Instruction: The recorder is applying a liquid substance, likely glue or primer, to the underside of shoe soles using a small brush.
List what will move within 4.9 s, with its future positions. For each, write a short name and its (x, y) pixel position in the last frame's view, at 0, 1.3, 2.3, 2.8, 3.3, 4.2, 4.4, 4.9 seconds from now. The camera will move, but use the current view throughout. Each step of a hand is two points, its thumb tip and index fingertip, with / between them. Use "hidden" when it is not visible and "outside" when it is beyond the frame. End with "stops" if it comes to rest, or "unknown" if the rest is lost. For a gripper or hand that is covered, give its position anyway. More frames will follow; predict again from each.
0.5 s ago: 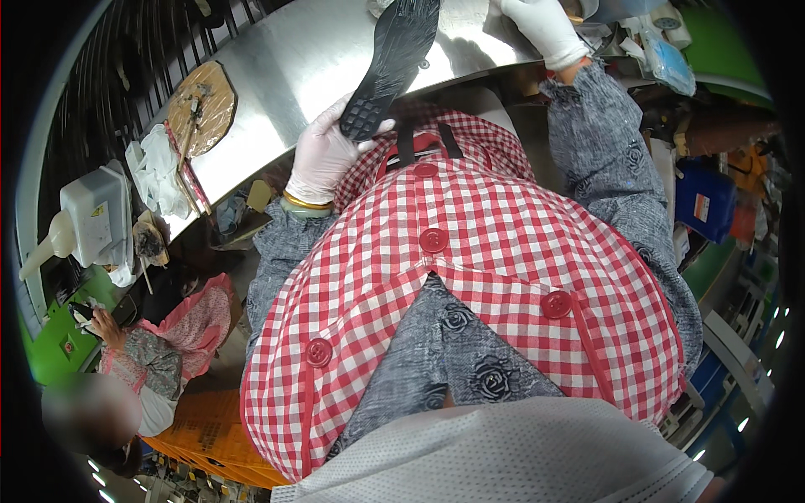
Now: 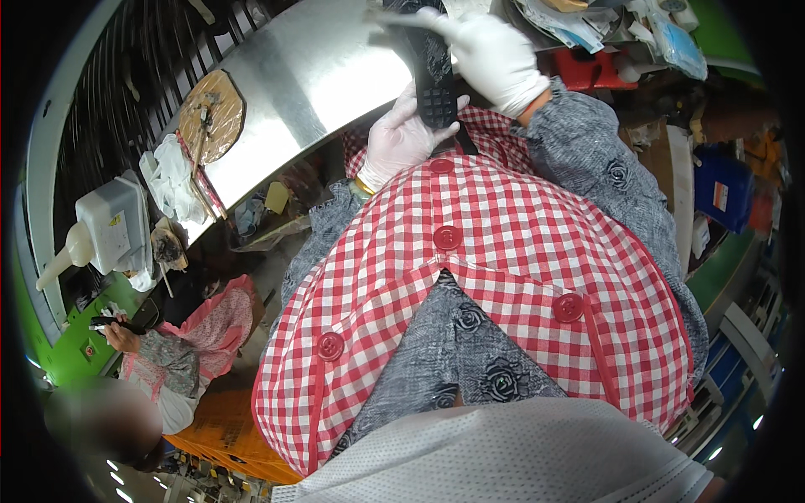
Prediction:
black shoe sole: (430, 57) (345, 43) (321, 50) (336, 80) (291, 84) (328, 69) (326, 44) (119, 120)
small white-handled brush: (409, 20) outside (340, 70) (366, 57) (371, 56) (367, 99) (364, 54) outside
left hand: (413, 98)/(430, 68) (327, 67)/(334, 21) (284, 74)/(305, 47) (351, 74)/(316, 35) (327, 71)/(282, 37) (291, 70)/(309, 46) (288, 55)/(316, 29) (146, 194)/(148, 133)
right hand: (457, 34)/(428, 11) (451, 25)/outside (439, 72)/(389, 55) (446, 54)/(399, 42) (406, 82)/(381, 54) (442, 83)/(398, 79) (455, 59)/(409, 49) (453, 7)/outside

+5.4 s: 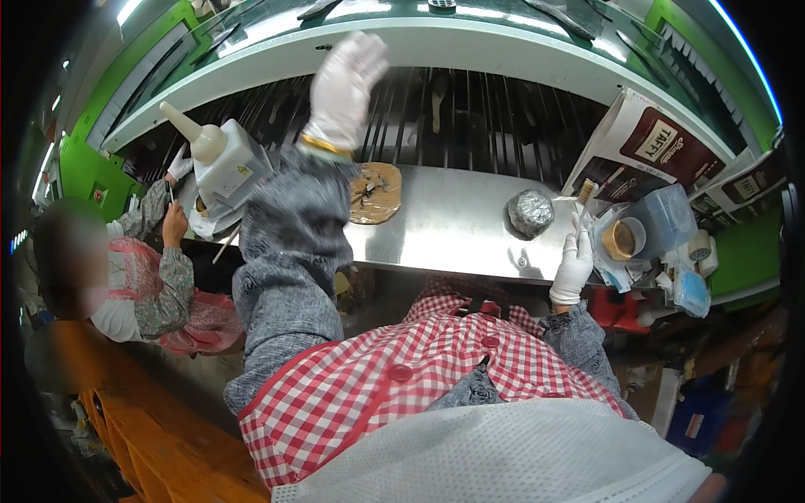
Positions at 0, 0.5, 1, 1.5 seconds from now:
small white-handled brush: (581, 205) (604, 196) (602, 199) (589, 240)
left hand: (349, 42)/(362, 33) (500, 224)/(502, 213) (481, 212)/(480, 196) (422, 282)/(415, 260)
right hand: (572, 234)/(578, 214) (606, 221)/(611, 207) (613, 219)/(610, 210) (608, 263)/(607, 251)

